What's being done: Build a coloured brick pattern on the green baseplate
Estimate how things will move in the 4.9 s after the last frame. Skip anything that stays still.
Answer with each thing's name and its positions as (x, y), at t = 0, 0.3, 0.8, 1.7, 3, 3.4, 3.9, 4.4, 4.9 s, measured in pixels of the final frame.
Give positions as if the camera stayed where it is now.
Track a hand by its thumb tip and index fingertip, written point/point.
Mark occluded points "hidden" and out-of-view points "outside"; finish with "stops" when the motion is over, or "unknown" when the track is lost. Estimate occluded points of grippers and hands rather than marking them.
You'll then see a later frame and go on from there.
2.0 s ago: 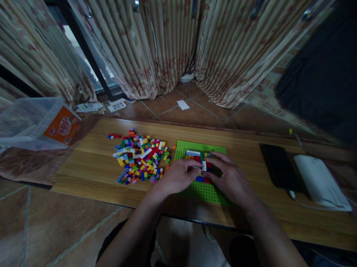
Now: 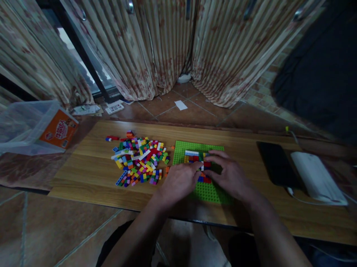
white narrow brick: hidden hidden hidden hidden (148, 155) (167, 151) (188, 158) (190, 157) (192, 159)
left hand: (199, 172)/(204, 167) (198, 172)/(204, 166) (199, 168)/(199, 162) (200, 169)/(196, 161) (143, 159)/(145, 158) (165, 156)/(166, 156) (183, 160)/(188, 159) (188, 161)/(190, 160) (191, 164)/(191, 162)
right hand: (205, 169)/(203, 162) (207, 163)/(204, 160) (207, 160)/(205, 157) (204, 160)/(204, 156) (208, 153)/(207, 154) (210, 152)/(209, 153) (211, 153)/(208, 153) stops

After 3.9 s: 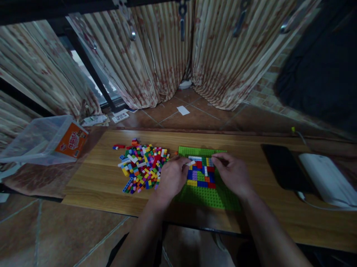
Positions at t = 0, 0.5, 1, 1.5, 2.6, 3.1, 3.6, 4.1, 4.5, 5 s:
small lime green brick: hidden hidden hidden hidden hidden hidden hidden hidden (168, 161) (177, 161)
left hand: (186, 166)/(191, 164) (191, 167)/(194, 166) (194, 170)/(195, 167) (202, 174)/(197, 168) (196, 172)/(197, 167) (195, 173)/(197, 169) (196, 173)/(198, 170) (169, 161)/(174, 158) (167, 163)/(172, 160) (180, 163)/(183, 160)
right hand: (214, 158)/(211, 158) (213, 158)/(210, 160) (213, 159)/(209, 160) (212, 160)/(209, 161) (209, 169)/(193, 164) (207, 168)/(194, 164) (208, 169)/(194, 165) (209, 163)/(201, 161) (205, 163)/(199, 162) (208, 159)/(204, 157)

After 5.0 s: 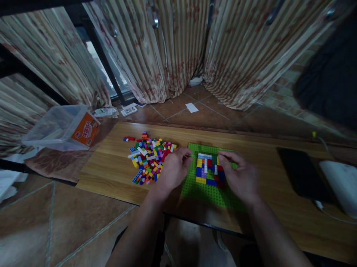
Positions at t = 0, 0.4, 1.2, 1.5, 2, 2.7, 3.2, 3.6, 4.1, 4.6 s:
small lime green brick: (187, 156) (206, 165) (209, 166) stops
left hand: (190, 158)/(194, 157) (206, 167)/(209, 165) (201, 165)/(206, 164) (201, 166)/(207, 165) (205, 170)/(208, 167) (204, 173)/(209, 167) (202, 172)/(209, 168) (202, 171)/(210, 167) stops
right hand: (220, 157)/(216, 155) (210, 166)/(206, 165) (213, 166)/(210, 166) (214, 165)/(210, 166) (213, 165)/(209, 167) (215, 166)/(213, 169) (211, 169)/(210, 174) (212, 168)/(209, 171) (213, 168)/(210, 170) (211, 168)/(208, 166)

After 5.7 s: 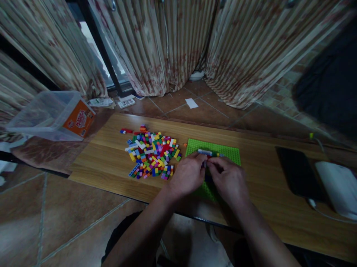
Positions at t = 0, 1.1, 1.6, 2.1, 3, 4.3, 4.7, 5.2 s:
left hand: (202, 166)/(209, 164) (208, 164)/(212, 164) (214, 161)/(212, 159) (214, 164)/(211, 159) (199, 164)/(207, 166) stops
right hand: (211, 162)/(206, 163) (213, 163)/(210, 163) (213, 165)/(210, 165) (213, 167)/(210, 163) (208, 166)/(206, 163) (211, 164)/(208, 166) (211, 165)/(207, 167) (222, 157)/(217, 158)

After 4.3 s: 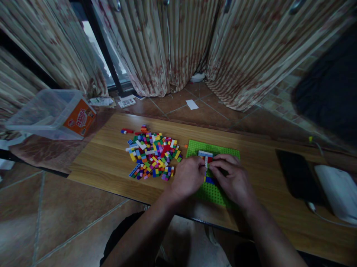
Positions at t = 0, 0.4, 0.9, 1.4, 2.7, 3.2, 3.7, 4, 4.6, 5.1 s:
left hand: (203, 167)/(207, 168) (203, 167)/(207, 172) (202, 166)/(207, 170) (167, 136)/(169, 139) (172, 143)/(177, 145) (187, 149)/(192, 151) (186, 149)/(192, 151) (186, 149)/(191, 151) (187, 150)/(192, 151) (188, 152)/(193, 153)
right hand: (211, 166)/(208, 168) (211, 166)/(207, 168) (222, 159)/(218, 159) (195, 170)/(190, 170) (209, 156)/(206, 153) (213, 167)/(209, 165) (211, 167)/(208, 165) (211, 167)/(208, 166) (217, 165)/(213, 164) (212, 172)/(208, 168)

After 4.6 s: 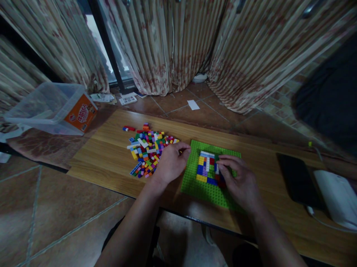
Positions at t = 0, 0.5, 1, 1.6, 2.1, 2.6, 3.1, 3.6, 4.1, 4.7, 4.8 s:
red narrow brick: hidden hidden hidden hidden (162, 151) (165, 150) (164, 149) (192, 151) (202, 159) stops
left hand: (190, 150)/(195, 152) (190, 152)/(195, 153) (189, 150)/(195, 152) (155, 142)/(160, 139) (163, 152)/(163, 147) (165, 154)/(166, 151) (163, 152)/(166, 152) (195, 159)/(196, 155) (202, 164)/(206, 159) (204, 162)/(207, 164) (204, 162)/(207, 164)
right hand: (219, 166)/(215, 165) (214, 173)/(210, 169) (211, 175)/(209, 168) (212, 168)/(209, 165) (204, 167)/(200, 164) (205, 165)/(200, 163) (230, 157)/(224, 156) (233, 156)/(225, 156) stops

